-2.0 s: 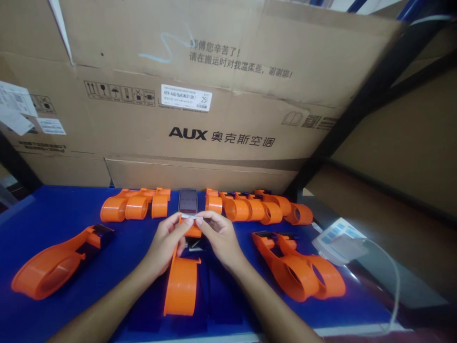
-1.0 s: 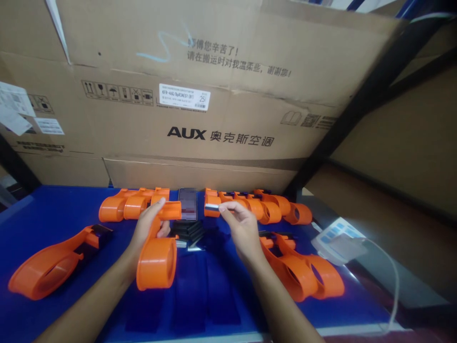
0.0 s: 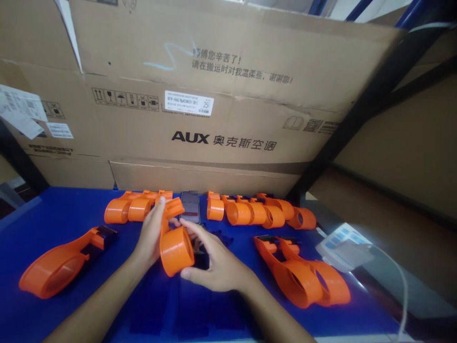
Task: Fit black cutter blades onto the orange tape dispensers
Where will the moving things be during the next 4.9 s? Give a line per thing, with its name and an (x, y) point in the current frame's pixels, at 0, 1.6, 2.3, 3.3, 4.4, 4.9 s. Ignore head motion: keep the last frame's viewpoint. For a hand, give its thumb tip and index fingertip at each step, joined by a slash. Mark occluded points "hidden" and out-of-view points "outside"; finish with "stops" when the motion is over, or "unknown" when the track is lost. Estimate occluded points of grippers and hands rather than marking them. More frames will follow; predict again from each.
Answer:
orange tape dispenser: (175, 240) hidden (92, 210) stops
orange tape dispenser: (63, 263) (63, 263) (123, 249) (191, 251) (186, 251) (176, 248)
translucent blue plastic flap: hidden hidden hidden (194, 229) (194, 226) (210, 259)
black cutter blade piece: (107, 232) (107, 232) (155, 220) (193, 207) (187, 202) (181, 200)
right hand: (183, 279)/(183, 220) (224, 218)/(204, 214) (199, 232)/(189, 219) (199, 221)/(193, 219) (200, 224)/(199, 229) (213, 238)/(208, 239)

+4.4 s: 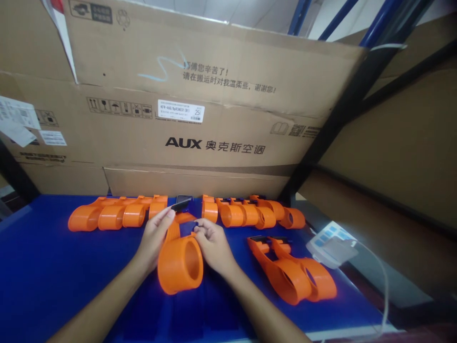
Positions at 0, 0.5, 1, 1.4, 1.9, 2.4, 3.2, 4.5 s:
orange tape dispenser: (180, 253) (170, 251) (161, 249) (183, 260) (184, 276) (178, 269) (179, 272) (174, 274)
translucent blue plastic flap: (188, 229) (204, 260) (216, 289) stops
black cutter blade piece: (181, 205) (175, 204) (170, 203) (182, 212) (184, 226) (180, 221) stops
right hand: (193, 227)/(193, 232) (207, 240)/(202, 241) (224, 255)/(217, 250) (197, 232)/(197, 212) (194, 236)/(192, 220) (192, 235)/(190, 214) (197, 237)/(189, 219) (214, 226)/(207, 228)

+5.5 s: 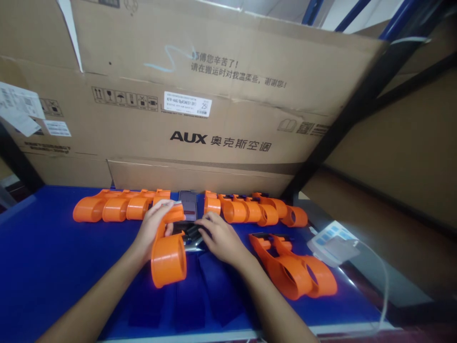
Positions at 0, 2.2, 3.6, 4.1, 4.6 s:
orange tape dispenser: (169, 251) (153, 233) (132, 237) (112, 245) (84, 257)
orange tape dispenser: (233, 210) (233, 210) (233, 210) (235, 209) (246, 195)
silver cutter blade strip: (176, 203) (191, 244) hidden hidden hidden
left hand: (174, 202)/(175, 206) (160, 193)/(166, 192) (122, 259)/(137, 227) unknown
right hand: (202, 229)/(195, 223) (199, 239)/(197, 240) (231, 211)/(238, 203) (225, 208)/(232, 200) (237, 201)/(247, 187)

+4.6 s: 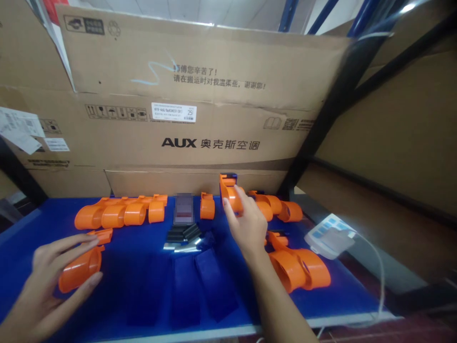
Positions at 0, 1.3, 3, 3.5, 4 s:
orange tape dispenser: (231, 193) (177, 257) (172, 258) (166, 248) (179, 254)
translucent blue plastic flap: hidden (182, 237) (186, 233) (211, 272) hidden
black cutter blade piece: (228, 176) (182, 214) hidden (175, 204) (181, 210)
left hand: (93, 269)/(93, 244) (177, 221)/(176, 215) unknown
right hand: (228, 200)/(237, 186) (192, 231)/(194, 240) (196, 231)/(193, 224) (211, 248)/(205, 246) (194, 233)/(194, 217)

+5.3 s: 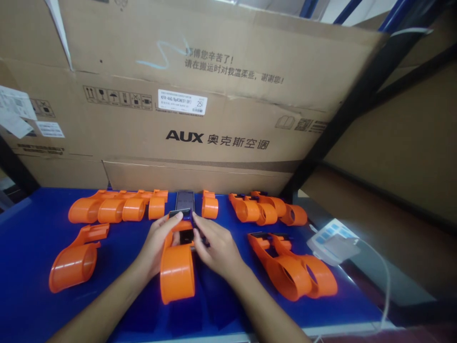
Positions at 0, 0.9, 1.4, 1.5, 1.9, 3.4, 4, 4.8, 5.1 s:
orange tape dispenser: (177, 263) (182, 266) (185, 272) (178, 272) (172, 265) hidden (181, 275) (174, 267) (150, 248)
silver cutter blade strip: hidden hidden hidden hidden (178, 209) hidden (190, 219) (195, 214) (193, 224)
black cutter blade piece: (180, 213) (182, 217) (186, 222) (185, 220) (178, 215) (192, 234) hidden hidden hidden
left hand: (183, 213)/(180, 229) (188, 217)/(187, 223) (189, 222)/(188, 225) (186, 219)/(186, 225) (178, 212)/(177, 224) unknown
right hand: (197, 232)/(191, 213) (199, 234)/(192, 217) (198, 234)/(194, 223) (204, 228)/(197, 222) (214, 219)/(212, 224) (206, 235)/(197, 230) (198, 224)/(195, 218) (207, 214)/(207, 217) (203, 222)/(202, 226)

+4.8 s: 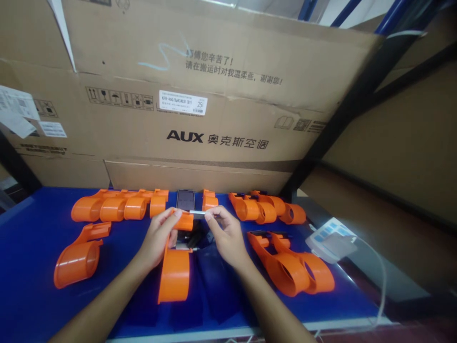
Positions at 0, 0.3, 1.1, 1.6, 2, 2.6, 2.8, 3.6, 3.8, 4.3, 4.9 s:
orange tape dispenser: (175, 264) (151, 245) (178, 237) (234, 196) (230, 204) (228, 211) stops
orange tape dispenser: (246, 208) (246, 208) (246, 208) (246, 208) (246, 208) (246, 208) (247, 205) (205, 196) (184, 217) (186, 255) (191, 253)
silver cutter blade strip: (196, 212) (194, 223) hidden hidden hidden hidden hidden hidden hidden hidden hidden
left hand: (181, 210)/(181, 221) (156, 192)/(158, 212) (163, 200)/(171, 195) (193, 231)/(194, 205) (191, 228)/(192, 206) (198, 236)/(202, 238) (200, 238)/(203, 244) (179, 210)/(177, 193) (174, 204)/(175, 194) (184, 216)/(181, 203) (185, 216)/(182, 205)
right hand: (207, 212)/(207, 216) (203, 220)/(202, 224) (185, 259)/(187, 212) (243, 198)/(239, 191) (235, 201)/(231, 197) (246, 208)/(248, 197) (245, 208)/(249, 200) (214, 221)/(220, 215) (193, 250)/(201, 234) (194, 222)/(194, 228) (200, 221)/(203, 233)

